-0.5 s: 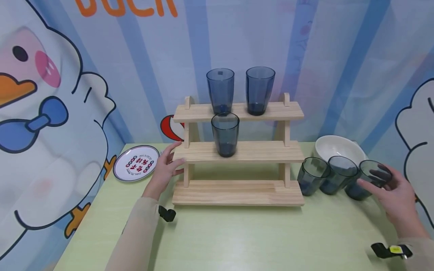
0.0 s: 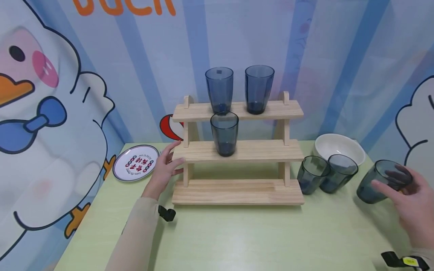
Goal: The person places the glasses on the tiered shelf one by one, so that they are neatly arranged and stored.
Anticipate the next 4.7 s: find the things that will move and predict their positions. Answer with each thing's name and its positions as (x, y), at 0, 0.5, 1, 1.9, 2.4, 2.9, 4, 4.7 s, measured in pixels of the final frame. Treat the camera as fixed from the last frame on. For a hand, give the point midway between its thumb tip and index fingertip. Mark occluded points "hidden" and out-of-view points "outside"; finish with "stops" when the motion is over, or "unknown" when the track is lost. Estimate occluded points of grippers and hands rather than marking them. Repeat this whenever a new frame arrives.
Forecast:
dark blue-gray glass: (383, 181) (399, 171) (372, 158) (305, 144) (287, 142) (279, 139) (263, 133) (262, 133)
right hand: (372, 169) (386, 160) (361, 147) (297, 135) (280, 132) (270, 129) (257, 123) (257, 124)

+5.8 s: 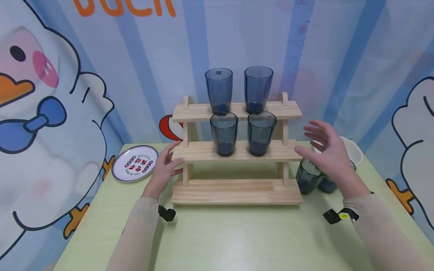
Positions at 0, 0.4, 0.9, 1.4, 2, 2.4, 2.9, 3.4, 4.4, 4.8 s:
dark blue-gray glass: (328, 184) (328, 184) (328, 184) (328, 184) (333, 171) (333, 172) (334, 174) (335, 176) (354, 166) hidden
right hand: (295, 133) (313, 137) (333, 148) (334, 159) (326, 163) (326, 163) (327, 163) (329, 165) (350, 154) (330, 152)

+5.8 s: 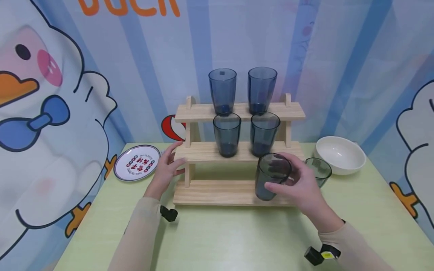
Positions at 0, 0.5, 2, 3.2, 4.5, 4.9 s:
dark blue-gray glass: (272, 176) (252, 177) (228, 179) stops
right hand: (267, 166) (247, 167) (224, 170) (254, 174) (307, 163) (308, 163)

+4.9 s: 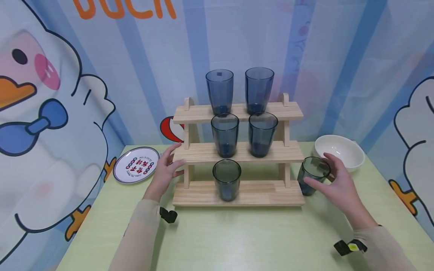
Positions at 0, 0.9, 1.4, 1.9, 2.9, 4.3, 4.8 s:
dark blue-gray glass: (313, 176) (314, 176) (316, 178) (322, 179) (323, 177) (274, 180) (266, 179)
right hand: (307, 163) (303, 165) (305, 166) (313, 168) (311, 165) (266, 169) (258, 170)

